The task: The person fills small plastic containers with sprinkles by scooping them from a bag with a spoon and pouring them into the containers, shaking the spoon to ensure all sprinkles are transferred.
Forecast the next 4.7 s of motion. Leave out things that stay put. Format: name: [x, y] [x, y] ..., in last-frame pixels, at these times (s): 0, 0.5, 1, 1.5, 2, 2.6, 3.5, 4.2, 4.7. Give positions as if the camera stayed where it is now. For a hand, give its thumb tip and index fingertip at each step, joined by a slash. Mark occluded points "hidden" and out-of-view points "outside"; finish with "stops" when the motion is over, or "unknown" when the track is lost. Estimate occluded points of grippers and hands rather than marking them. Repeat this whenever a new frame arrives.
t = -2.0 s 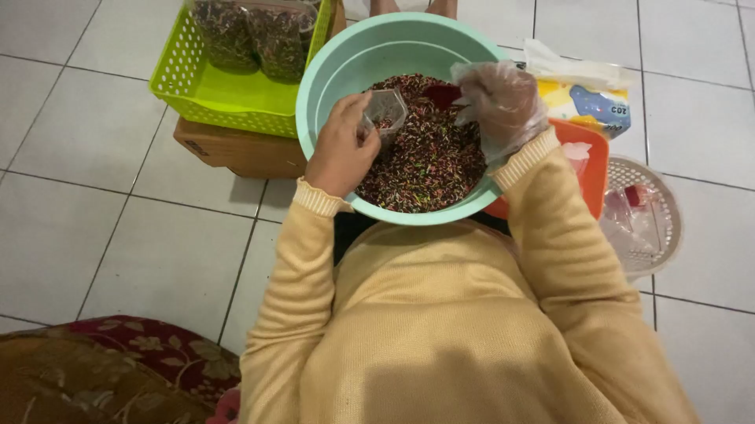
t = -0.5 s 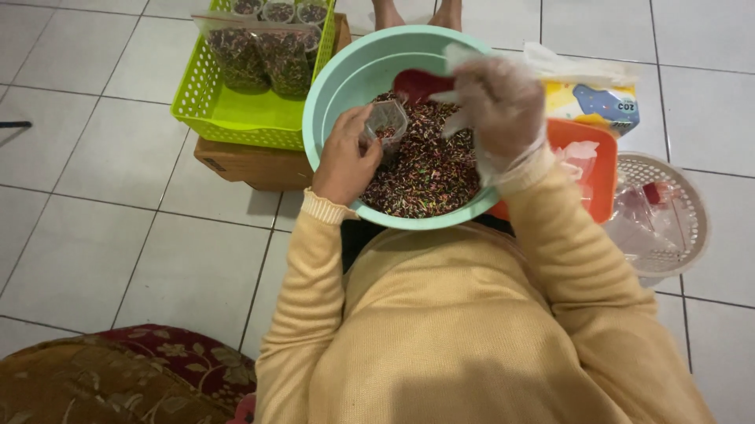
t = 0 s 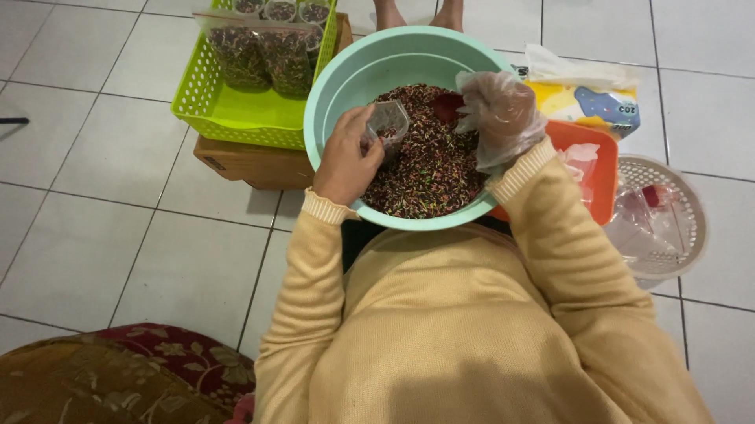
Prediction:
dark red plastic spoon: [451, 106] [452, 112] [441, 88] [450, 108] [451, 116] [409, 105] [431, 119] [434, 91] [437, 106]
right hand: [472, 84]/[460, 87] [483, 86]/[467, 93] [493, 67]/[481, 68] [471, 89]/[461, 93] [481, 91]/[475, 89] [458, 90]/[445, 88] [448, 108]/[437, 100] [479, 78]/[475, 70] [464, 93]/[458, 87]

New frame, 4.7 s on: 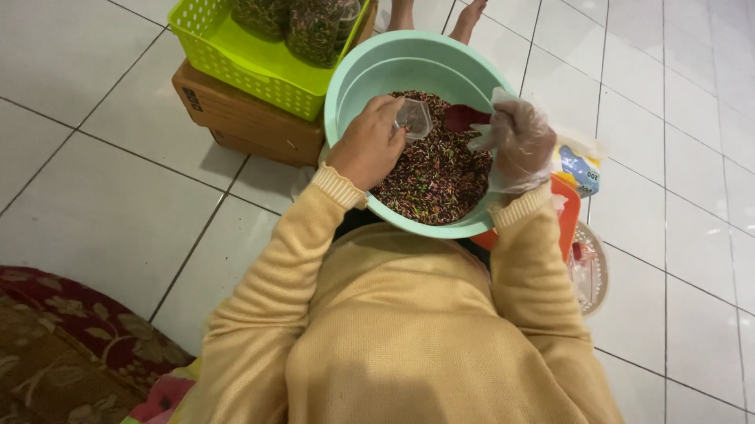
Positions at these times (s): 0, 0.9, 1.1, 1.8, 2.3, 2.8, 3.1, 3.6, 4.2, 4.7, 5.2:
dark red plastic spoon: [465, 118] [467, 124] [479, 108] [466, 125] [467, 126] [448, 105] [465, 108] [454, 125] [467, 97] [453, 134] [470, 113]
right hand: [494, 115]/[491, 108] [499, 111]/[497, 104] [529, 104]/[521, 107] [481, 112]/[477, 106] [500, 112]/[497, 106] [489, 100]/[487, 87] [501, 103]/[499, 100] [488, 109]/[483, 107] [493, 99]/[494, 92] [464, 130]/[467, 128] [494, 127]/[488, 115]

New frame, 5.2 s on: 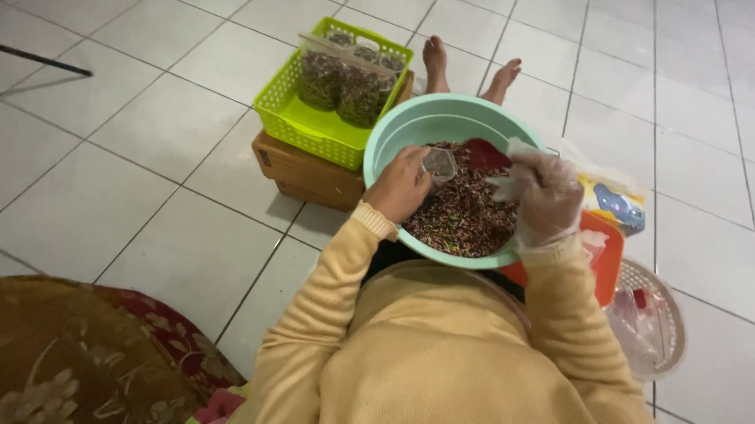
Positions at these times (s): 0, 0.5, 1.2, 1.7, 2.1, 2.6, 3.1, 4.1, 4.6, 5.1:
dark red plastic spoon: [487, 155] [484, 181] [483, 183] [484, 182] [484, 183] [484, 183] [485, 184] [487, 152] [495, 177] [488, 183]
right hand: [510, 166]/[504, 157] [502, 180]/[499, 172] [485, 178]/[494, 178] [487, 178]/[489, 177] [485, 173]/[494, 176] [481, 181]/[486, 178] [490, 171]/[490, 163] [523, 162]/[512, 152] [504, 177]/[501, 171] [500, 180]/[496, 173]

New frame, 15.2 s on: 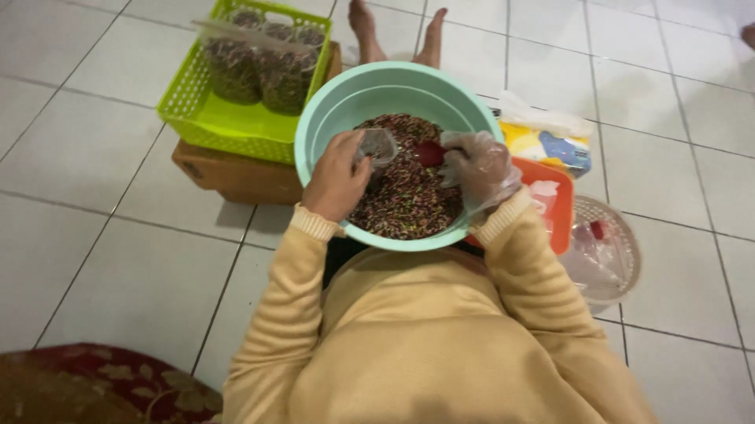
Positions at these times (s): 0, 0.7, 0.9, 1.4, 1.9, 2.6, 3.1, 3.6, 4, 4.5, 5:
right hand: [439, 158]/[434, 150] [437, 153]/[436, 143] [435, 151]/[435, 142] [438, 152]/[435, 143] [432, 153]/[433, 144] [431, 154]/[428, 146] [427, 157]/[426, 148] [439, 147]/[435, 140] [444, 141]/[436, 134] [444, 139]/[437, 131] [449, 137]/[439, 131]

